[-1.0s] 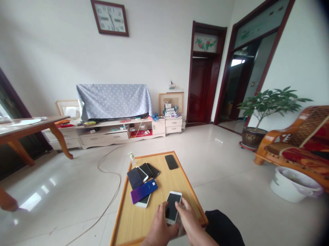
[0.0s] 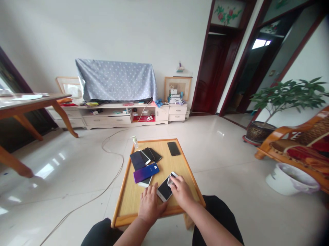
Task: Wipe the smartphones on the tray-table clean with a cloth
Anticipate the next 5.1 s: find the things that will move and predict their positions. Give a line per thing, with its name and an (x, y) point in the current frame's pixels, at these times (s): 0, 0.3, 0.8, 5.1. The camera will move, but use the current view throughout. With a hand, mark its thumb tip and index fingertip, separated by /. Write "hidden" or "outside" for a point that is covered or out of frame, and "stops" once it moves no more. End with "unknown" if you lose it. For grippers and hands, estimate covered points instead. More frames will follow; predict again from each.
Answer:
white smartphone: (167, 187) (167, 188) (169, 185) (173, 149)
small white cloth: (171, 181) (171, 181) (162, 192) (185, 176)
left hand: (164, 202)/(158, 184) (162, 201)/(158, 186) (162, 201)/(157, 186) (180, 149)/(177, 148)
right hand: (173, 185)/(171, 179) (174, 178)/(173, 179) (166, 195)/(161, 191) (188, 171)/(185, 170)

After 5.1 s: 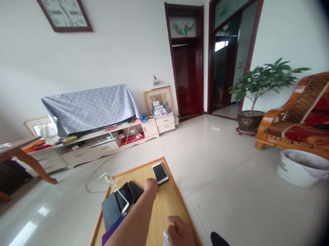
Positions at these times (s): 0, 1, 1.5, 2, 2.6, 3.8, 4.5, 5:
blue-purple smartphone: (113, 230) outside outside outside outside outside outside outside
small white cloth: (167, 238) outside outside outside outside outside outside outside
left hand: (161, 181)/(157, 180) outside/(97, 245) outside unknown
right hand: (170, 227)/(167, 224) outside outside outside outside outside outside outside

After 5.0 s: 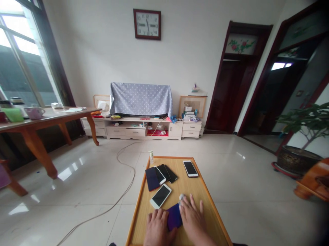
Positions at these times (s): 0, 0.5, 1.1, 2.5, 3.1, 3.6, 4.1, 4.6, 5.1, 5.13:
blue-purple smartphone: (175, 216) (174, 217) (178, 213) (179, 212) (191, 201) (189, 203) (184, 213) stops
small white cloth: (182, 198) (182, 199) (186, 204) (184, 197) (195, 213) (193, 199) (192, 206) (190, 205) (180, 207) (177, 212)
left hand: (174, 228)/(171, 217) (175, 228)/(171, 218) (177, 227)/(172, 216) (174, 225)/(173, 209) (182, 233)/(177, 211) (183, 232)/(179, 207) (181, 227)/(179, 210) stops
right hand: (180, 210)/(177, 201) (180, 215)/(178, 202) (184, 223)/(181, 210) (189, 219)/(181, 203) (196, 218)/(193, 221) (196, 199)/(193, 196) (192, 207)/(190, 205) (192, 207)/(192, 210) (183, 206)/(184, 208) (182, 206)/(183, 209)

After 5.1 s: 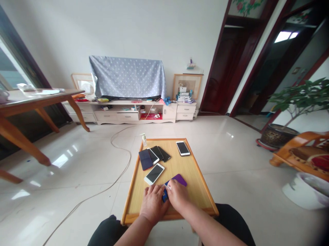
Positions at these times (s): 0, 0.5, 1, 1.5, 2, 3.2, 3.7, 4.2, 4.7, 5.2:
small white cloth: (168, 187) (167, 179) (184, 177) (177, 186) (182, 181) hidden hidden (174, 179) (179, 175) (188, 174)
left hand: (169, 200)/(167, 187) (169, 199)/(167, 187) (169, 200)/(167, 186) (170, 200)/(167, 187) (169, 199)/(167, 187) (163, 200)/(162, 191) unknown
right hand: (172, 182)/(173, 184) (169, 178)/(171, 180) (186, 173)/(187, 175) (181, 189)/(176, 184) (180, 189)/(178, 180) unknown

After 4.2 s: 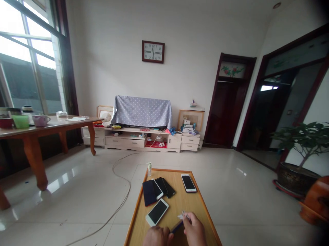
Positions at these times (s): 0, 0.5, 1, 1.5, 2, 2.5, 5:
blue-purple smartphone: (177, 227) (181, 224) (184, 224) (179, 221) (178, 225) (176, 225) hidden
small white cloth: (182, 216) (187, 212) (197, 212) (188, 224) (188, 219) (186, 217) (184, 222)
left hand: (169, 234)/(167, 237) (175, 231)/(172, 238) (175, 220)/(174, 234) (178, 236)/(170, 224) (174, 244)/(169, 221) (171, 244)/(166, 219) unknown
right hand: (183, 215)/(182, 219) (190, 209)/(189, 213) (200, 213)/(196, 212) (194, 226)/(191, 224) (189, 224)/(186, 221) (183, 229)/(181, 220) (182, 229)/(178, 225)

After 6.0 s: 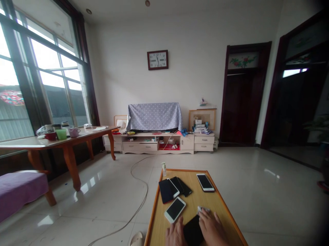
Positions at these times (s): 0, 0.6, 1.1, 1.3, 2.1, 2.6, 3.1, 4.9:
blue-purple smartphone: (193, 230) (195, 230) (197, 227) (197, 226) (199, 224) (197, 223) (198, 226) (196, 224)
small white cloth: (202, 210) (199, 221) (209, 221) (209, 222) (194, 220) (207, 219) (199, 218) (202, 232)
left hand: (188, 243)/(183, 216) outside/(184, 222) outside/(187, 224) (194, 244)/(188, 223) (194, 239)/(188, 219) (193, 243)/(187, 219) (191, 243)/(186, 220) (198, 243)/(191, 225)
right hand: (198, 222)/(194, 215) (197, 235)/(193, 227) (209, 232)/(205, 225) (210, 233)/(206, 224) (195, 230)/(189, 225) (208, 228)/(203, 223) (199, 227)/(193, 221) (206, 237)/(203, 234)

